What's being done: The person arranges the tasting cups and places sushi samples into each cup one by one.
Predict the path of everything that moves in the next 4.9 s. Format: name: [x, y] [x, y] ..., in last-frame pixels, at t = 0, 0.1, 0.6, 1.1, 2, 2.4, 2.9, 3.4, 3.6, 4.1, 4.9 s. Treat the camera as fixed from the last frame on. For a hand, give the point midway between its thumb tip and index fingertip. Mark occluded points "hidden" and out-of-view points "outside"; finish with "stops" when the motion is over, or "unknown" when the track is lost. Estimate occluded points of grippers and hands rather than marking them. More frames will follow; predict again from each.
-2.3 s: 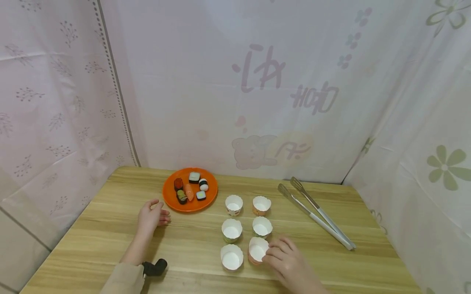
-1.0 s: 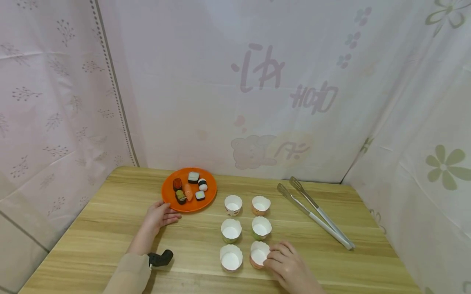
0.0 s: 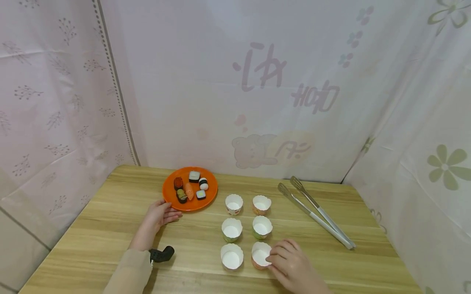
right hand: [274, 263] [276, 261] [289, 243] [306, 229] [328, 223] [333, 220] [331, 219] [329, 216] stops

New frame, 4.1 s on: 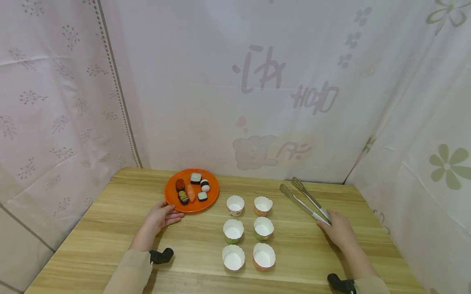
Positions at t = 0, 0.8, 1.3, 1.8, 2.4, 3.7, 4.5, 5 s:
metal tongs with grey handles: [319, 215] [319, 214] [318, 212] [315, 208] [307, 202] [270, 194] [253, 193] [245, 194]
right hand: [330, 216] [330, 216] [330, 215] [327, 211] [319, 205] [287, 200] [267, 199] [258, 203]

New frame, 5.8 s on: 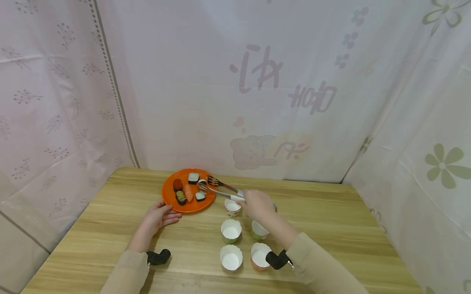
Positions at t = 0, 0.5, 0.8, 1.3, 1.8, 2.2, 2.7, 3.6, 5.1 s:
metal tongs with grey handles: [235, 194] [232, 193] [232, 193] [231, 194] [232, 194] [233, 194] [234, 194] [240, 193] [259, 197]
white sushi with black seaweed band: [202, 185] [202, 185] [203, 185] [204, 185] [204, 186] [205, 186] [204, 184] [209, 180] [223, 180]
right hand: [248, 200] [245, 201] [244, 202] [244, 202] [245, 203] [246, 202] [247, 202] [252, 198] [274, 204]

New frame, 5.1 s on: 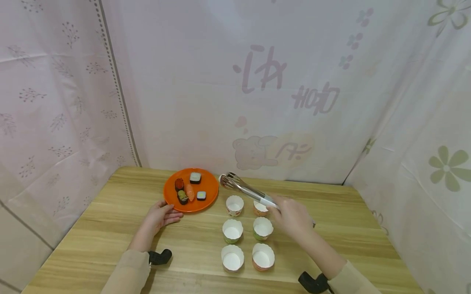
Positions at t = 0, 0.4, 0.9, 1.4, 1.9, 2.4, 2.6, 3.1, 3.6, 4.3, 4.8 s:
metal tongs with grey handles: [261, 198] [268, 204] [274, 211] [273, 214] [274, 216] [274, 217] [274, 217] [274, 217] [275, 215] [272, 211] [265, 206]
white sushi with black seaweed band: [225, 180] [231, 185] [235, 192] [235, 196] [235, 200] [235, 201] [235, 202] [233, 206] stops
right hand: [276, 204] [284, 211] [289, 216] [289, 219] [288, 221] [288, 221] [288, 221] [289, 220] [290, 219] [287, 215] [279, 210]

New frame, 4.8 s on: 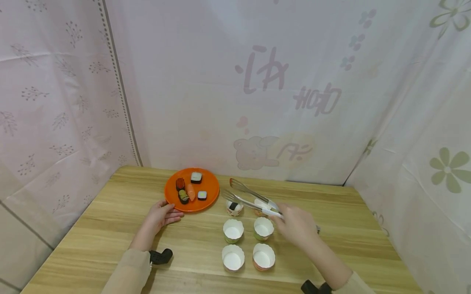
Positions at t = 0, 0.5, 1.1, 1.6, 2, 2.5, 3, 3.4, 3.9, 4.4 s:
metal tongs with grey handles: [266, 207] [258, 201] [253, 198] [247, 199] [243, 198] [239, 198] stops
right hand: [280, 211] [272, 205] [267, 202] [261, 201] [257, 200] [253, 199] [252, 200] stops

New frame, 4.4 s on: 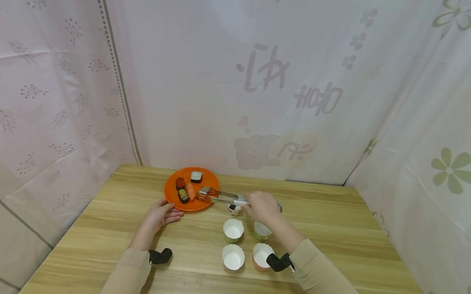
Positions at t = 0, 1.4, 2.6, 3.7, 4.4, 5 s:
metal tongs with grey handles: [237, 199] [242, 199] [253, 201] [273, 206] [286, 210] [298, 215]
small square maki roll: [202, 194] [205, 191] [213, 190] [231, 189] [243, 190] [255, 193]
right hand: [249, 203] [253, 202] [267, 204] [290, 210] [302, 215] [314, 220]

